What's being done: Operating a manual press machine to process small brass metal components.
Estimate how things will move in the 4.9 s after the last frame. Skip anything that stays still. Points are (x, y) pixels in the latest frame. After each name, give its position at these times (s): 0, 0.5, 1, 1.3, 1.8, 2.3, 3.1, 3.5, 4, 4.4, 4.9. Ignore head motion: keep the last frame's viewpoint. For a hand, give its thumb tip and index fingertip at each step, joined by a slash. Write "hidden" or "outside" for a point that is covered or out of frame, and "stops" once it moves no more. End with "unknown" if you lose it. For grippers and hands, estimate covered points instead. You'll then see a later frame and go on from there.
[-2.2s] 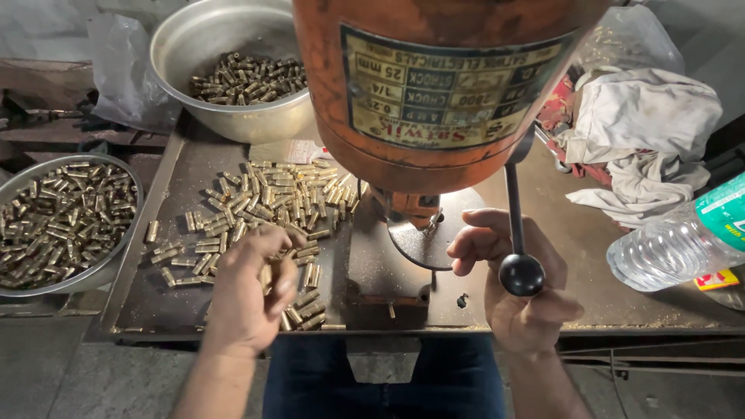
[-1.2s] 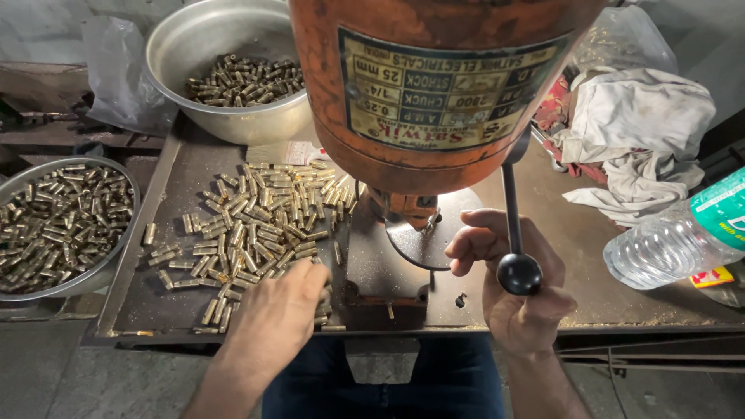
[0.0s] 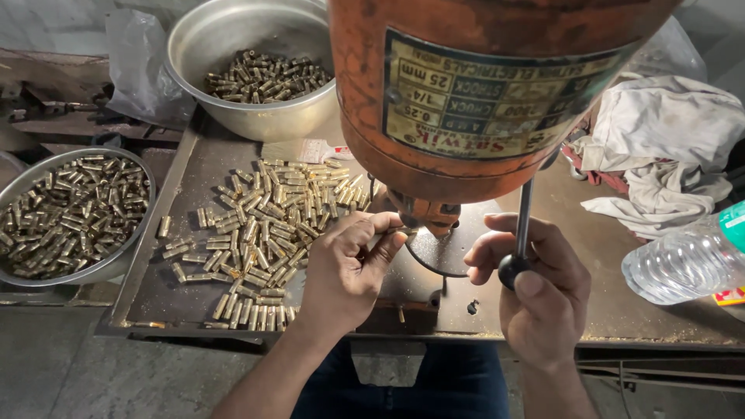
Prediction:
press feed lever with black ball knob: (516, 262) (512, 258) (508, 253) (539, 275) (542, 264) (541, 270) (512, 259) (510, 259) (503, 239) (525, 253) (523, 253)
small brass pin: hidden hidden hidden hidden hidden (365, 230) (401, 232) (402, 232) (395, 221) (402, 212) hidden
left hand: (400, 238)/(396, 223) (401, 239)/(397, 224) (400, 240)/(395, 223) (396, 239)/(397, 224) (351, 245)/(345, 228) (360, 240)/(368, 223) (401, 238)/(397, 223) (400, 239)/(396, 224) (396, 225)/(387, 216) (398, 217)/(393, 204) (321, 241)/(312, 226)
right hand: (533, 277)/(497, 225) (520, 266)/(498, 223) (512, 264)/(496, 221) (582, 308)/(493, 224) (583, 308)/(494, 217) (586, 312)/(493, 220) (519, 273)/(497, 220) (515, 270)/(495, 221) (506, 252)/(489, 208) (560, 284)/(487, 205) (580, 295)/(481, 202)

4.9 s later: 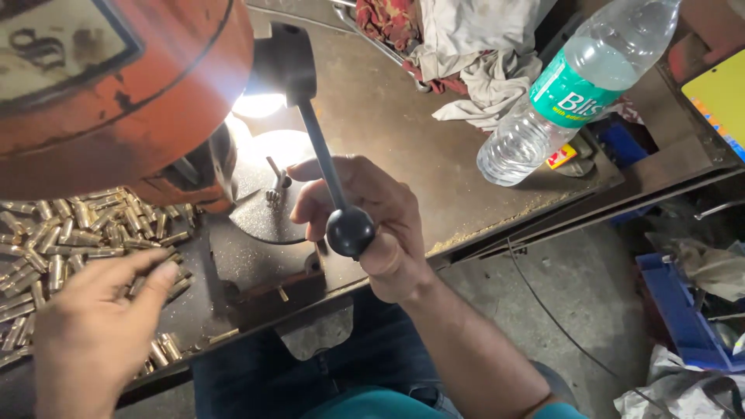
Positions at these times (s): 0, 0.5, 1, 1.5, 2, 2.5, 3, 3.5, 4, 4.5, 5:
press feed lever with black ball knob: (347, 222) (352, 223) (347, 218) (347, 221) (351, 220) (355, 218) (355, 219) (350, 221) (371, 226) (371, 237) (352, 239)
small brass pin: hidden hidden (186, 270) (188, 247) (187, 242) (186, 236) (190, 236) (190, 238) (212, 232) (219, 230) (232, 233)
left hand: (167, 270)/(152, 256) (192, 291)/(180, 274) (191, 287)/(178, 275) (186, 257)/(174, 234) (184, 254)/(173, 234) (183, 251)/(171, 231) (185, 249)/(172, 230) (186, 250)/(172, 230) (205, 248)/(191, 224) (219, 242)/(209, 227) (231, 241)/(221, 226)
right hand: (394, 259)/(303, 172) (398, 261)/(308, 173) (390, 256)/(306, 171) (400, 257)/(303, 173) (411, 261)/(305, 174) (409, 256)/(306, 172) (409, 257)/(303, 172) (375, 230)/(300, 190) (439, 252)/(317, 218) (427, 267)/(320, 221) (355, 250)/(322, 187)

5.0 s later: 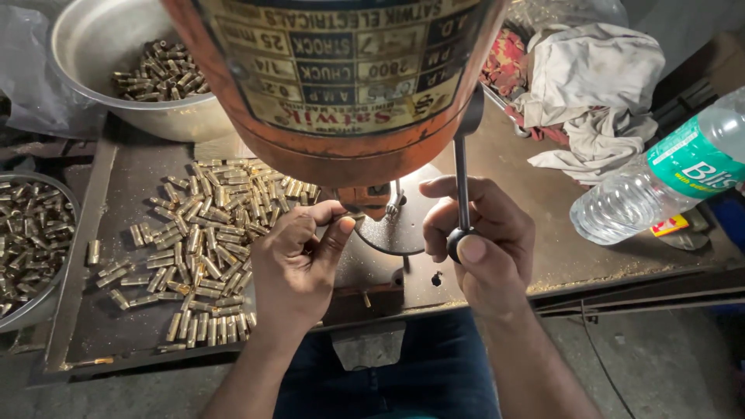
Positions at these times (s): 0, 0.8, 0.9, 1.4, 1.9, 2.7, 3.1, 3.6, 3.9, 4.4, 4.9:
press feed lever with black ball knob: (463, 236) (440, 211) (450, 233) (456, 238) (455, 232) (483, 237) (486, 247) (461, 242) (449, 230) (444, 235) (450, 240)
small brass pin: hidden hidden hidden hidden hidden (310, 241) (341, 224) (351, 228) (343, 226) (339, 213) hidden
left hand: (350, 222)/(342, 208) (345, 215)/(331, 210) (342, 216)/(328, 208) (242, 251)/(234, 239) (251, 280)/(248, 256) (302, 246)/(304, 228) (339, 233)/(335, 215) (345, 234)/(338, 220) (340, 233)/(334, 216) (337, 220)/(320, 205) (205, 231)/(217, 239)
right hand: (475, 242)/(437, 189) (447, 218)/(425, 180) (457, 226)/(424, 183) (538, 269)/(421, 190) (533, 256)/(425, 184) (533, 258)/(433, 191) (556, 306)/(432, 201) (466, 250)/(435, 195) (454, 243)/(426, 195) (462, 244)/(417, 193) (523, 278)/(416, 197)

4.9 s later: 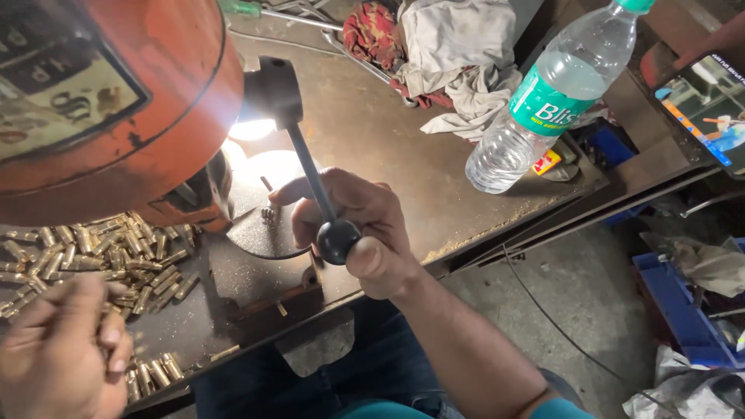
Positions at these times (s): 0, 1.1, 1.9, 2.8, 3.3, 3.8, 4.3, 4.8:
press feed lever with black ball knob: (335, 233) (335, 230) (339, 231) (343, 231) (348, 230) (353, 226) stops
clear water bottle with green label: (552, 104) (552, 104) (552, 104) (552, 104) (552, 104) (552, 104) (581, 101) (599, 108)
small brass pin: hidden hidden (164, 259) (168, 281) (177, 260) (194, 265) stops
left hand: (74, 289)/(97, 293) (162, 306)/(147, 296) (158, 276)/(169, 248) (161, 284)/(153, 268) (171, 277)/(164, 271) (192, 273)/(183, 267) stops
right hand: (373, 260)/(284, 197) (371, 253)/(289, 194) (373, 256)/(289, 193) (382, 259)/(294, 196) (389, 260)/(308, 199) (495, 166)/(572, 153) (504, 163)/(580, 145) (528, 175)/(591, 161)

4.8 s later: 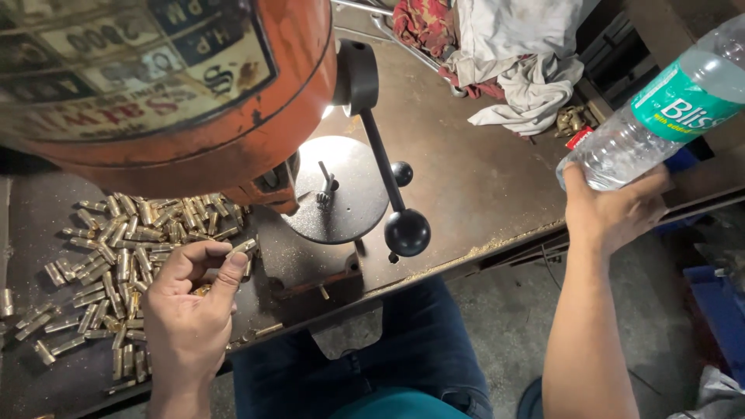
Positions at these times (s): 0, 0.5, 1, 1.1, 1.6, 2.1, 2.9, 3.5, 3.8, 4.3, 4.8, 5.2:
press feed lever with black ball knob: (404, 223) (404, 223) (419, 232) (420, 238) (394, 256) (383, 220) (407, 243) (411, 240) (411, 241) (412, 245) (408, 253) (387, 242)
clear water bottle with green label: (666, 112) (558, 235) stops
small brass pin: (243, 248) (251, 246) (259, 246) (267, 242) (280, 239) (281, 227) hidden hidden hidden hidden hidden hidden
small brass pin: hidden hidden hidden hidden hidden hidden hidden hidden hidden (234, 261) (282, 238) (281, 239)
left hand: (240, 257)/(232, 251) (246, 255)/(237, 250) (253, 257)/(245, 237) (263, 255)/(255, 233) (277, 246)/(268, 231) (280, 234)/(265, 223) (138, 258)/(152, 261) (186, 305)/(183, 297) (192, 302)/(180, 302) (233, 276)/(234, 264) (276, 246)/(266, 230) (278, 246)/(267, 231)
right hand: (574, 178)/(646, 167) (454, 231)/(438, 183) (466, 228)/(382, 181) (462, 246)/(380, 184) (417, 273)/(361, 187) (380, 232)/(364, 159) (449, 281)/(349, 198) (447, 291)/(353, 206) (452, 291)/(358, 201) (453, 298)/(360, 201) (444, 292)/(369, 185) (393, 256)/(375, 186)

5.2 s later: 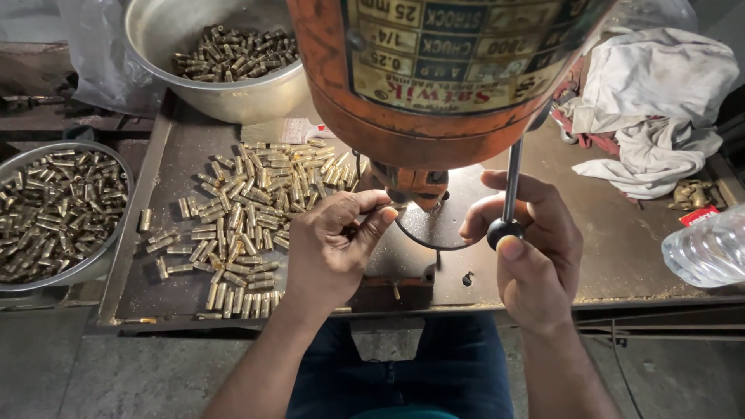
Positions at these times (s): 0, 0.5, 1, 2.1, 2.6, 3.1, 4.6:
press feed lever with black ball knob: (505, 229) (499, 219) (537, 237) (538, 236) (539, 238) stops
small brass pin: (396, 207) (395, 206) (374, 201) hidden hidden hidden hidden
small brass pin: hidden hidden hidden hidden (361, 225) (389, 205) (394, 208)
left hand: (392, 212)/(385, 198) (391, 213)/(385, 197) (370, 214)/(368, 198) (341, 246)/(333, 241) (357, 219)/(358, 210) (388, 215)/(381, 193) (392, 217)/(389, 201)
right hand: (512, 242)/(495, 181) (504, 233)/(493, 183) (567, 270)/(491, 193) (566, 280)/(493, 190) (573, 285)/(492, 191) (577, 288)/(491, 190) (544, 261)/(488, 193)

